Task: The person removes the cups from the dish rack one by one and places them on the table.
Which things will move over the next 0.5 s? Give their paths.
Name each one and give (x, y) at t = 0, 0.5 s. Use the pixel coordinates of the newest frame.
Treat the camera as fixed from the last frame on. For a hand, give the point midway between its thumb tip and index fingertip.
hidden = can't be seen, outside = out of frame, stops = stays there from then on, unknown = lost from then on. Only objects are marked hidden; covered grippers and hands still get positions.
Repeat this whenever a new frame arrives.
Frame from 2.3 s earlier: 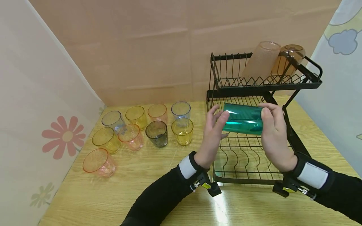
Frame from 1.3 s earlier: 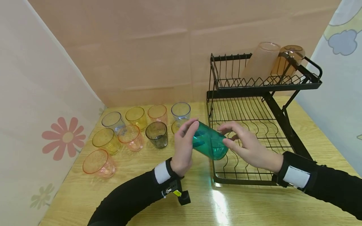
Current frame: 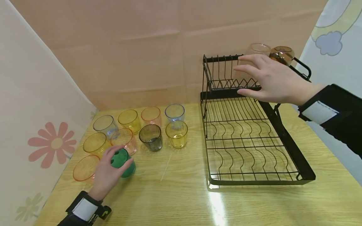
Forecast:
right hand: (241, 78) (249, 49)

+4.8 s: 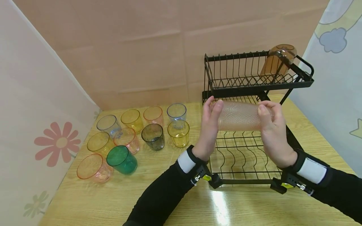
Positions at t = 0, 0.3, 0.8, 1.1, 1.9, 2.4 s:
frosted pale pink cup: (239, 117) (236, 121) (228, 125) (213, 139) (162, 169) (149, 164)
left hand: (221, 98) (221, 100) (215, 107) (203, 119) (172, 155) (158, 155)
right hand: (264, 105) (258, 112) (245, 118) (233, 127) (248, 107) (268, 73)

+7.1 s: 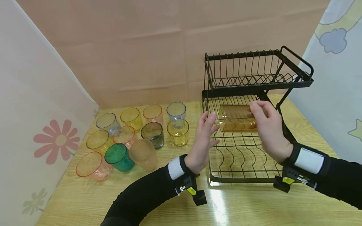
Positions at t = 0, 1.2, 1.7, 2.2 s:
amber translucent cup: (239, 118) (212, 130) (186, 145) (177, 157)
left hand: (215, 113) (203, 115) (190, 131) (189, 154)
right hand: (256, 104) (226, 119) (232, 120) (238, 139)

